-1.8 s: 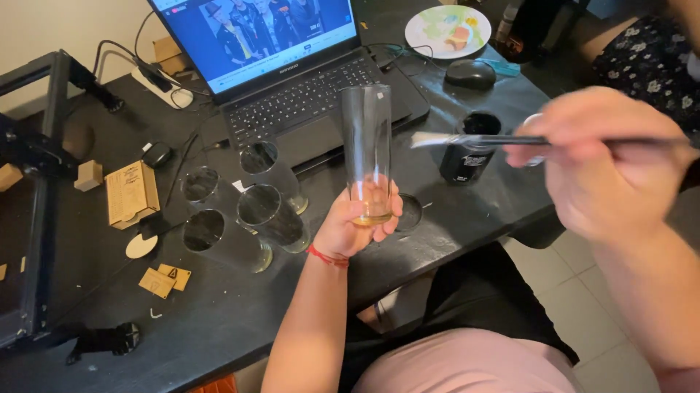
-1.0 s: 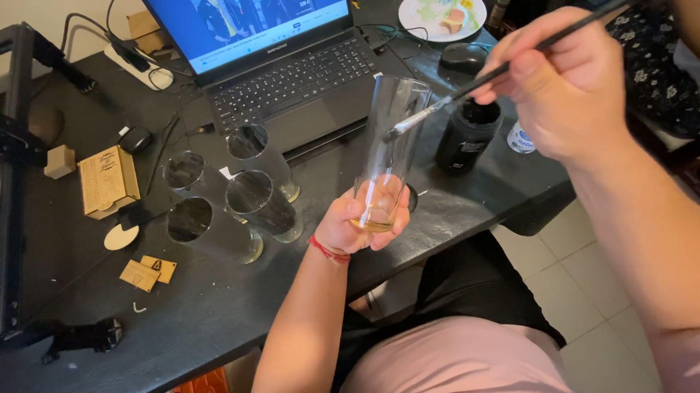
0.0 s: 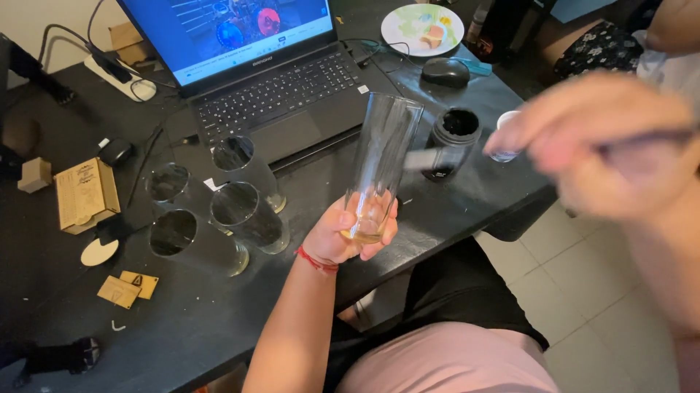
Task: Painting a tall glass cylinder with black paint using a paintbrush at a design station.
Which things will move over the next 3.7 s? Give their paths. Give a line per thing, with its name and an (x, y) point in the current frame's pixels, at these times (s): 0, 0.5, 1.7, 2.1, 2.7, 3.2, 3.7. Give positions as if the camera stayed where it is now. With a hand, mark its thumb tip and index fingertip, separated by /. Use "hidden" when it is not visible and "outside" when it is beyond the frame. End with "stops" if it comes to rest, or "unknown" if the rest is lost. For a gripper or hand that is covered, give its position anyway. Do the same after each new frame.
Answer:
black-handled paintbrush: (552, 147) (555, 176) (545, 185) (544, 134) (546, 161) (544, 165) (565, 116)
right hand: (541, 144)/(529, 148) (556, 177)/(540, 176) (556, 209)/(551, 201) (582, 153)/(568, 131) (515, 169)/(525, 152) (523, 167)/(531, 149) (571, 124)/(585, 108)

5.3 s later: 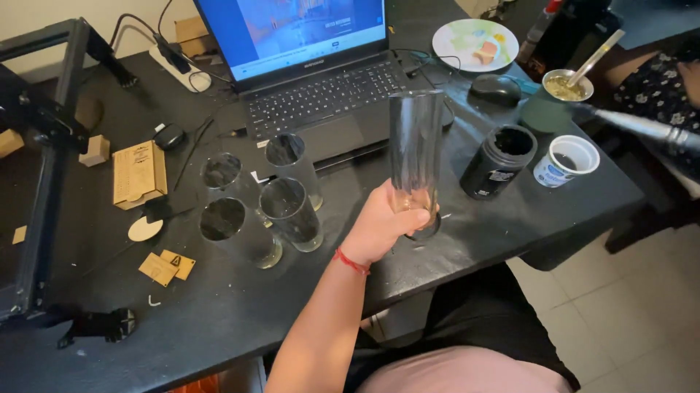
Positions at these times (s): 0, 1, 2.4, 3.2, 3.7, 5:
tall clear glass: (416, 158) (402, 152) (413, 155) (419, 173) (423, 165) (419, 161)
black-handled paintbrush: hidden (577, 99) (661, 121) (559, 170) (620, 178) (515, 239)
left hand: (435, 212)/(427, 201) (426, 209)/(419, 191) (437, 212)/(415, 214) (396, 227)/(435, 222) (431, 239)/(433, 210) (406, 216)/(431, 207)

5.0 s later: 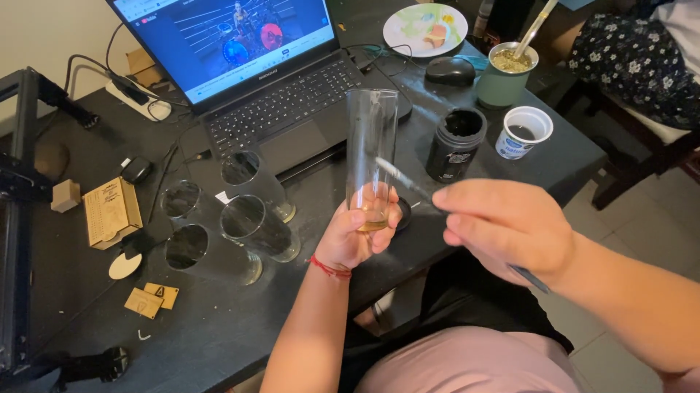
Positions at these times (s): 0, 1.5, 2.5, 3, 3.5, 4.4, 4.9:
tall clear glass: (371, 159) (380, 168) (390, 172) (393, 172) (394, 173) stops
black-handled paintbrush: (459, 223) (474, 188) (527, 231) (538, 224) (539, 201) (552, 147) (584, 121)
left hand: (365, 214)/(392, 201) (356, 222)/(394, 225) (380, 235)/(400, 227) (383, 235)/(404, 226) (381, 235)/(406, 226) (389, 233)/(407, 230) (389, 232)/(369, 252)
right hand: (452, 228)/(457, 212) (487, 205)/(486, 199) (516, 224)/(519, 226) (512, 214)/(512, 221) (506, 194)/(517, 197) (517, 149)/(516, 157) (548, 118)/(555, 153)

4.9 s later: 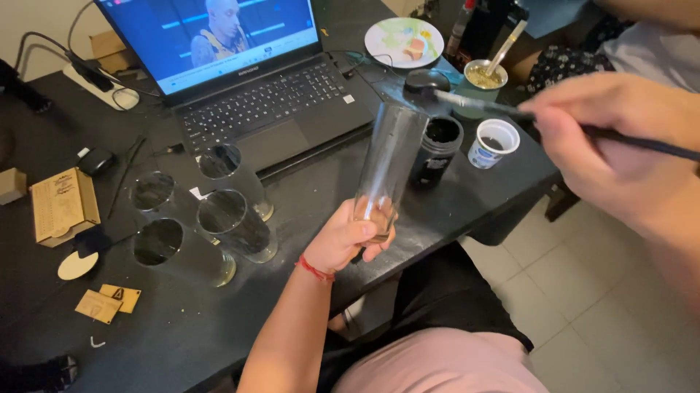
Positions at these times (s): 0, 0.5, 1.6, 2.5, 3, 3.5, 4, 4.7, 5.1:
tall clear glass: (388, 171) (389, 167) (395, 167) (382, 136) (398, 127) (399, 127) (367, 127) (399, 144) (385, 150)
black-handled paintbrush: (563, 123) (567, 131) (545, 90) (468, 81) (453, 86) (471, 96) (548, 103) (575, 129) (581, 163)
left hand: (380, 225)/(356, 247) (387, 227)/(367, 238) (393, 226)/(381, 219) (411, 190)/(412, 161) (424, 176)/(421, 139) (425, 175)/(424, 143) (398, 177)/(396, 167) (392, 189)/(420, 176) (366, 212)/(408, 189)
right hand: (533, 118)/(536, 152) (558, 121)/(537, 134) (591, 101)/(575, 96) (466, 84)/(466, 83) (448, 97)/(453, 104) (456, 101)/(467, 117) (558, 94)/(568, 104) (608, 135)/(610, 131) (598, 174)/(594, 162)

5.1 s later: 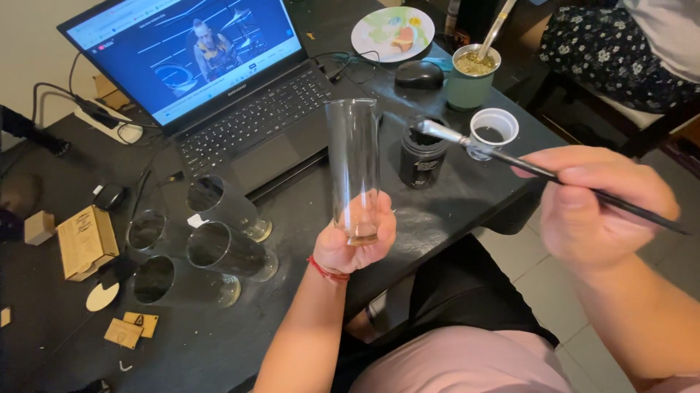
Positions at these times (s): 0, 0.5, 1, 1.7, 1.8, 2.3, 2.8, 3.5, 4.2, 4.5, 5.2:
tall clear glass: (355, 171) (369, 175) (368, 165) (357, 159) (359, 159) (362, 149) (359, 146) (371, 153) (379, 152) stops
black-handled paintbrush: (550, 176) (550, 183) (560, 180) (541, 203) (518, 206) (427, 158) (432, 179) (504, 181) (507, 163) (493, 199) (477, 217)
left hand: (340, 238)/(385, 207) (375, 246)/(393, 207) (378, 239)/(382, 216) (368, 229)/(379, 208) (363, 227)/(384, 206) (368, 207)/(388, 195) (370, 207)/(385, 191) (385, 216)/(379, 209) (392, 217)/(388, 198) (389, 219)/(387, 207) (389, 220)/(386, 215)
right hand: (569, 188)/(565, 173) (598, 208)/(602, 192) (644, 227)/(636, 205) (552, 218)/(555, 202) (523, 217)/(520, 198) (436, 173)/(432, 165) (433, 190)/(431, 189) (482, 183)/(476, 175) (492, 170)/(478, 154) (469, 201)/(463, 196) (457, 220)/(450, 213)

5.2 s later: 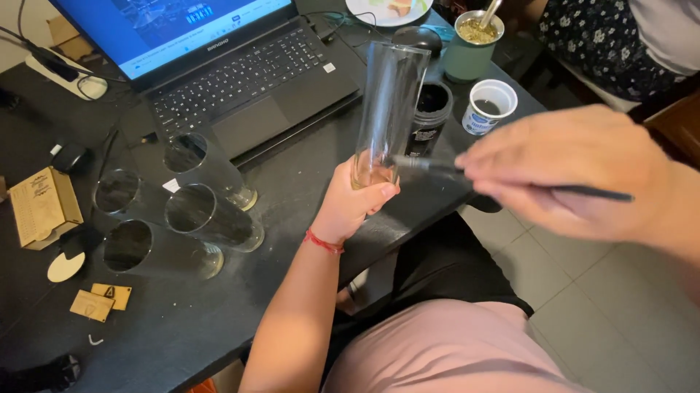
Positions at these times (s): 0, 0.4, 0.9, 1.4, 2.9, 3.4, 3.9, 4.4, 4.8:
tall clear glass: (387, 118) (389, 120) (395, 127) (402, 127) (393, 118) (379, 126) (391, 136) stops
black-handled paintbrush: (509, 178) (550, 174) (591, 115) (592, 99) (471, 207) (562, 171) (529, 171) (497, 240) (511, 198)
left hand: (394, 188)/(390, 183) (392, 194)/(392, 188) (392, 200)/(392, 186) (401, 196)/(395, 187) (397, 179)/(371, 178) (366, 192)/(388, 187) (370, 200)/(393, 196) (384, 201)/(393, 199) (375, 203)/(388, 201)
right hand: (485, 182)/(477, 174) (518, 173)/(504, 172) (576, 116)/(554, 96) (579, 93)/(563, 79) (463, 214)/(456, 204) (556, 179)/(544, 166) (514, 180)/(504, 168) (514, 248)/(481, 229) (513, 205)/(496, 189)

